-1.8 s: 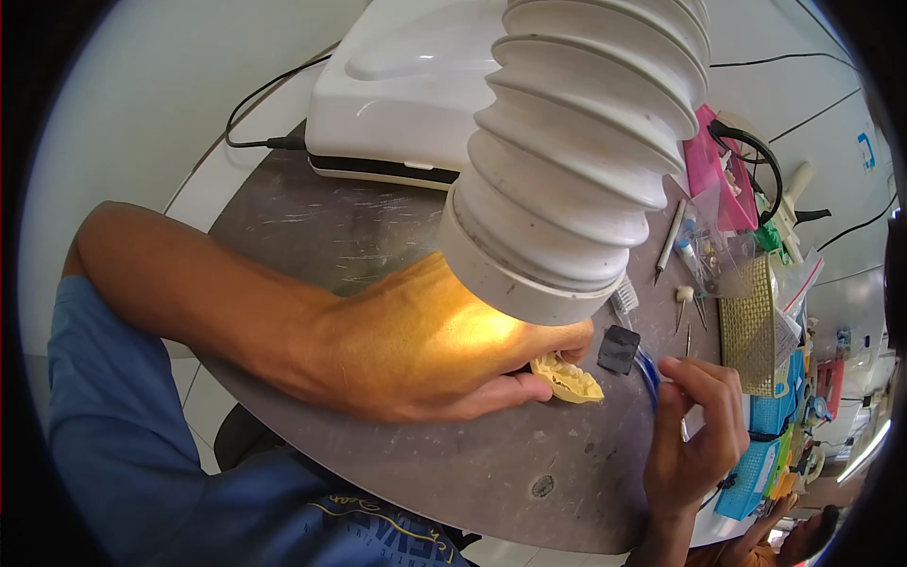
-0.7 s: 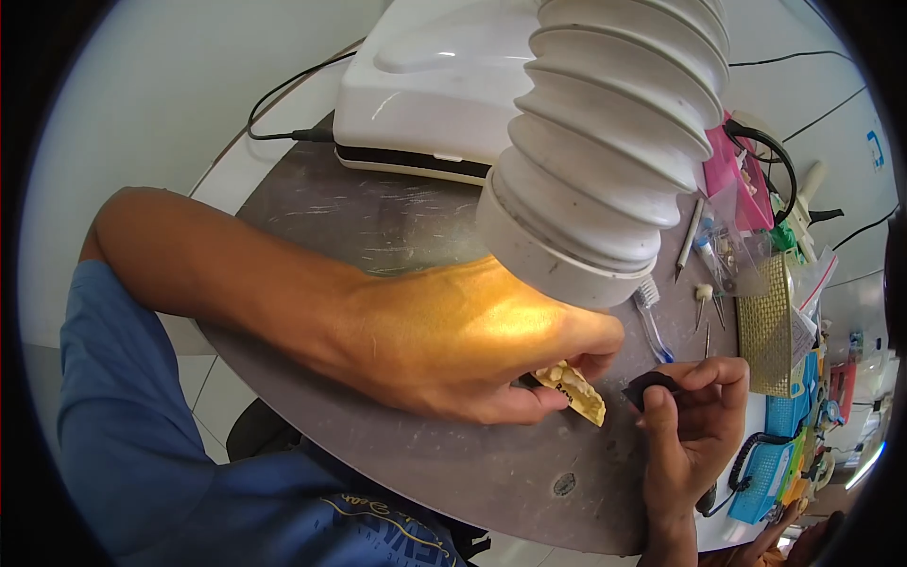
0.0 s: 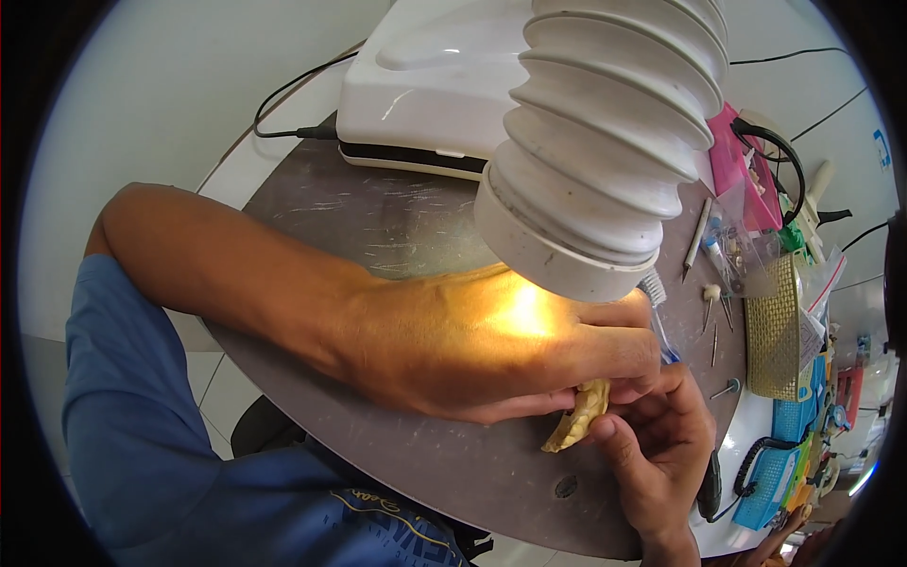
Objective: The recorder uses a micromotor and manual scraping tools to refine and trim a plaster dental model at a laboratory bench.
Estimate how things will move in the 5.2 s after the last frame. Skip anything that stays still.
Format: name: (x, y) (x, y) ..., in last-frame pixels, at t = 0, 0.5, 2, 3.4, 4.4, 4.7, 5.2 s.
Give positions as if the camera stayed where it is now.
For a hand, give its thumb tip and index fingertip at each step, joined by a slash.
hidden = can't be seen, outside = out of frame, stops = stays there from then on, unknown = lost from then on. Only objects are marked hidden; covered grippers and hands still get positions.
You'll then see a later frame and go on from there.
yellow plaster dental model: (581, 415) (618, 398) (591, 380) (586, 373) (579, 390) (589, 367) (589, 390)
dark sandpaper square: hidden hidden (656, 385) (588, 416) (650, 409) (633, 399) (657, 397)
left hand: (572, 413)/(644, 393) (595, 400)/(594, 381) (573, 382)/(568, 354) (578, 374)/(573, 347) (566, 375)/(612, 345) (575, 397)/(617, 324) (565, 385)/(597, 362)
right hand: (598, 417)/(623, 380) (609, 419)/(643, 342) (663, 384)/(690, 372) (609, 439)/(588, 426) (656, 425)/(669, 402) (634, 417)/(651, 402) (662, 416)/(676, 405)

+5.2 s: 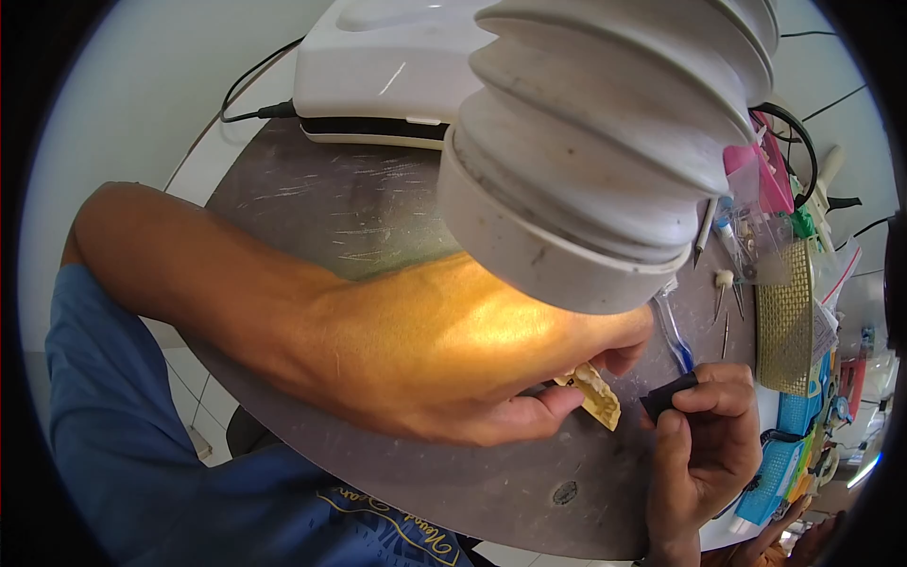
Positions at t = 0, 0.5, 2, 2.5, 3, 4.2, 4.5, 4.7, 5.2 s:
yellow plaster dental model: (592, 393) (595, 396) (599, 413) (593, 426) (594, 427) (594, 391) (596, 389) (584, 408) (595, 404)
dark sandpaper square: (666, 397) (680, 392) (643, 422) (630, 415) (630, 411) (614, 417) (700, 427) (706, 392) (649, 415)
left hand: (565, 386)/(603, 361) (566, 389)/(576, 374) (582, 392)/(593, 363) (580, 397)/(596, 370) (580, 383)/(580, 362) (569, 399)/(589, 374) (578, 391)/(599, 363) (566, 393)/(594, 366) (586, 386)/(599, 356)
right hand: (671, 415)/(687, 406) (660, 421)/(685, 401) (666, 429)/(665, 404) (648, 426)/(647, 395) (648, 421)/(644, 393) (601, 447)/(603, 422) (707, 431)/(715, 423) (723, 405)/(728, 396) (676, 429)/(676, 420)

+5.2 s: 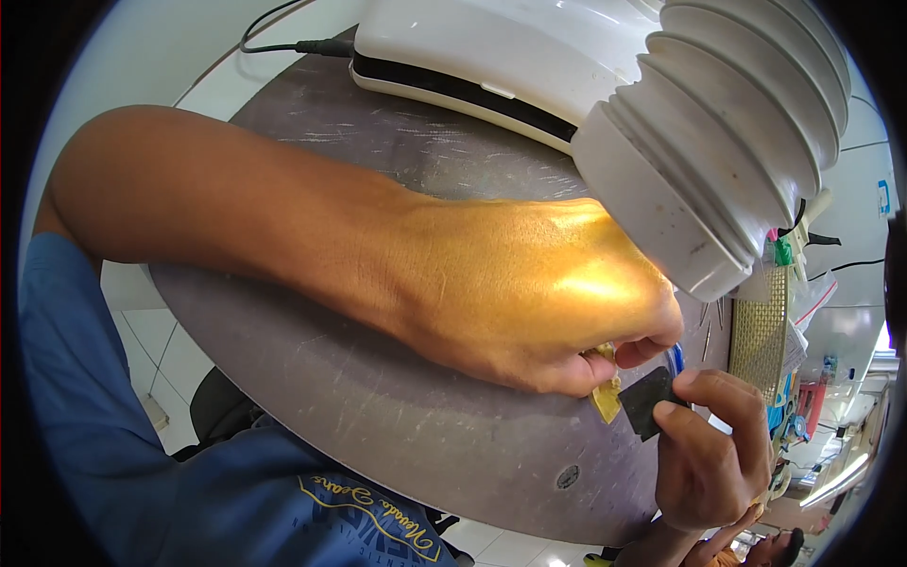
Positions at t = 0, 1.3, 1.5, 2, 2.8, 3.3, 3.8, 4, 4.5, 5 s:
yellow plaster dental model: (607, 388) (602, 407) (603, 408) (607, 408) (604, 409) (599, 408) (594, 406) (596, 407) (608, 395) (608, 393)
dark sandpaper square: (648, 403) (631, 400) (628, 400) (631, 400) (629, 401) (616, 415) (628, 412) (632, 410) (655, 412) (645, 414)
left hand: (598, 371)/(613, 343) (599, 367)/(609, 341) (600, 366)/(612, 343) (603, 376)/(612, 352) (601, 378)/(614, 349) (621, 361)/(620, 346) (622, 364)/(617, 350) (621, 362)/(618, 348) (600, 358)/(603, 341) (589, 361)/(607, 342)
right hand: (669, 418)/(676, 407) (646, 414)/(655, 400) (643, 411)/(653, 399) (648, 409)/(656, 395) (649, 406)/(656, 389) (646, 410)/(654, 391) (647, 400)/(651, 381) (656, 405)/(656, 376) (669, 416)/(672, 383) (663, 403)/(677, 398)

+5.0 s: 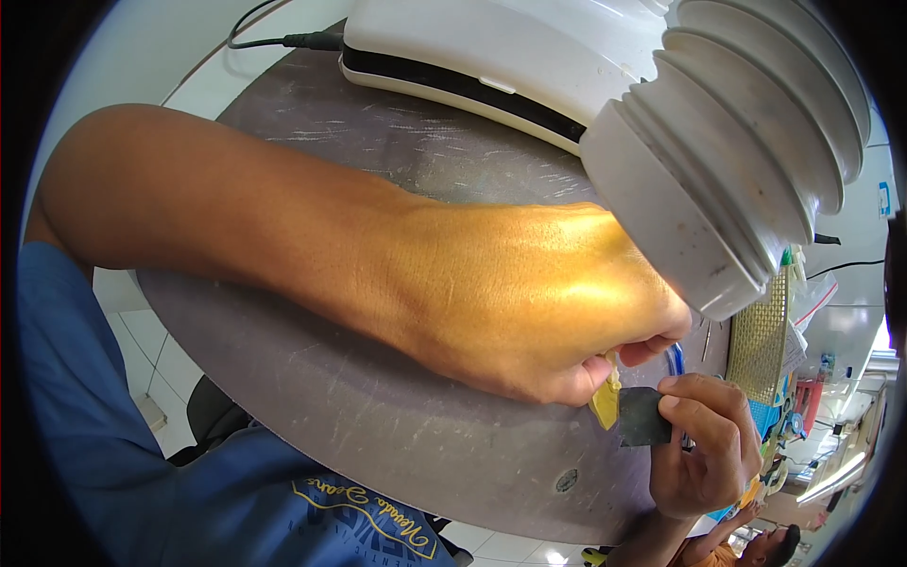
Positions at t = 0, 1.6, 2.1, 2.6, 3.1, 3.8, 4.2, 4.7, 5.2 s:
yellow plaster dental model: (607, 397) hidden (605, 377) (610, 375) (600, 388) (585, 408) (587, 409) (599, 395) (587, 365)
dark sandpaper square: (643, 417) (624, 417) (621, 413) (610, 416) (604, 422) (616, 416) (619, 417) (677, 382) (663, 331)
left hand: (588, 365)/(607, 345) (607, 369)/(611, 355) (597, 372)/(606, 361) (594, 362)/(606, 353) (596, 372)/(603, 364) (591, 373)/(612, 363) (593, 374)/(619, 369) (579, 383)/(589, 369) (565, 353)/(587, 342)
right hand: (662, 405)/(676, 402) (643, 402)/(657, 380) (640, 398)/(648, 381) (630, 403)/(646, 391) (619, 406)/(638, 394) (631, 395)/(642, 385) (634, 401)/(641, 386) (696, 381)/(703, 361) (689, 438)/(706, 419)

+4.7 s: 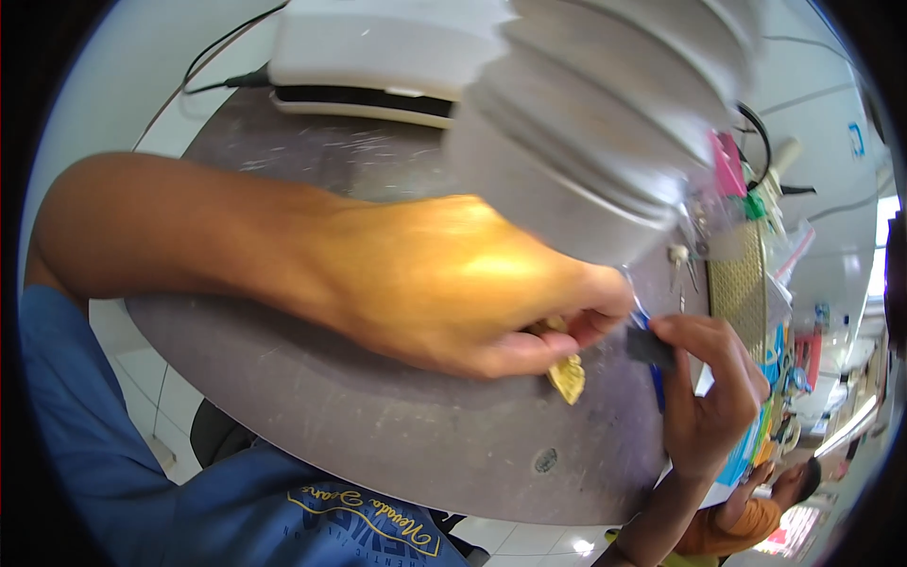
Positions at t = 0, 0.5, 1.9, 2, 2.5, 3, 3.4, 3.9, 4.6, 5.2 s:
yellow plaster dental model: (564, 367) (553, 341) (584, 328) (582, 324) (568, 306) stops
dark sandpaper square: (649, 347) (624, 297) stops
black and silver micromotor handpiece: hidden (695, 426) (695, 426) (695, 426) (695, 429) (707, 423) (671, 482) (659, 512) (643, 507) (682, 494)
thin metal grinding bur: hidden hidden hidden hidden (615, 387) (615, 387) (599, 365) (637, 439) (627, 442) (650, 397)
left hand: (545, 358)/(553, 343) (529, 331)/(547, 318) (516, 354)/(586, 344) (528, 371)/(586, 368) (515, 391)/(560, 392) outside (591, 426)/(608, 400) (629, 428)/(641, 418) (622, 445)/(636, 428) (634, 474)/(645, 403)
right hand: (673, 345)/(673, 323) (681, 405)/(697, 384) (713, 193)/(713, 195) (745, 198)/(744, 201) (661, 409)/(682, 392) (693, 420)/(706, 401) (641, 473)/(675, 445) (634, 489)/(685, 454) (620, 480)/(667, 454) (652, 474)/(697, 437)

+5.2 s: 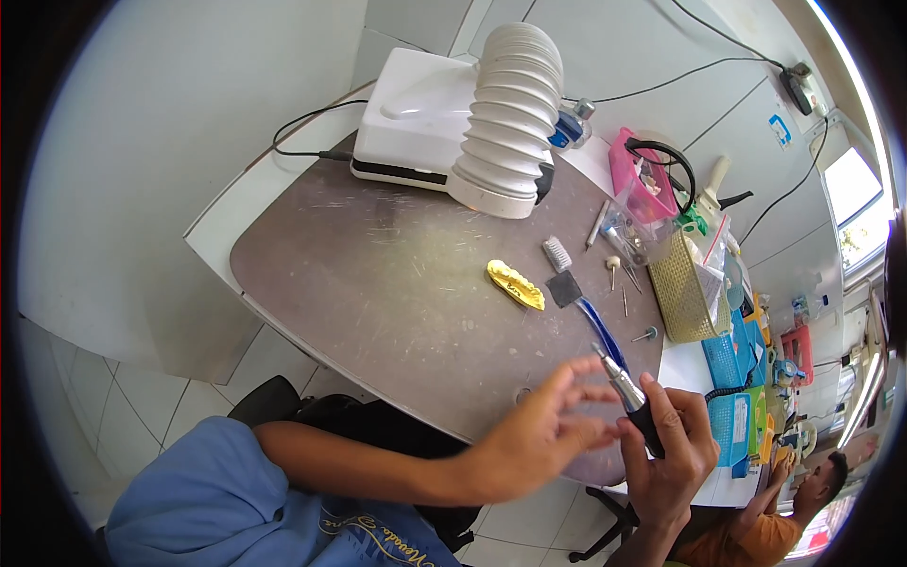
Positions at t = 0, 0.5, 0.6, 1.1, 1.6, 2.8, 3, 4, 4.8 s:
yellow plaster dental model: (514, 285) (514, 285) (514, 285) (514, 285) (514, 285) (537, 296) (528, 293) (528, 298) (551, 283)
black and silver micromotor handpiece: (639, 411) (666, 436) (665, 454) (657, 496) (671, 348) (606, 333) (597, 319) (600, 325) (625, 325)
thin metal grinding bur: (598, 352) (669, 379) (665, 368) (643, 317) (616, 266) (576, 245) (565, 254) (579, 251) (567, 277)
left hand: (606, 425)/(606, 374) (660, 482)/(675, 464) (662, 482)/(681, 461) (582, 502)/(624, 471) outside (511, 312)/(531, 285) (515, 305)/(524, 284) (523, 292)/(540, 274) (541, 303)/(536, 299)
right hand: (623, 426)/(650, 381) (683, 451)/(664, 434) (701, 495)/(695, 471) (663, 501)/(638, 483) (641, 301)/(635, 295) (540, 318)/(579, 282) (533, 322)/(570, 289) (549, 318)/(578, 294) (598, 321)/(603, 303)

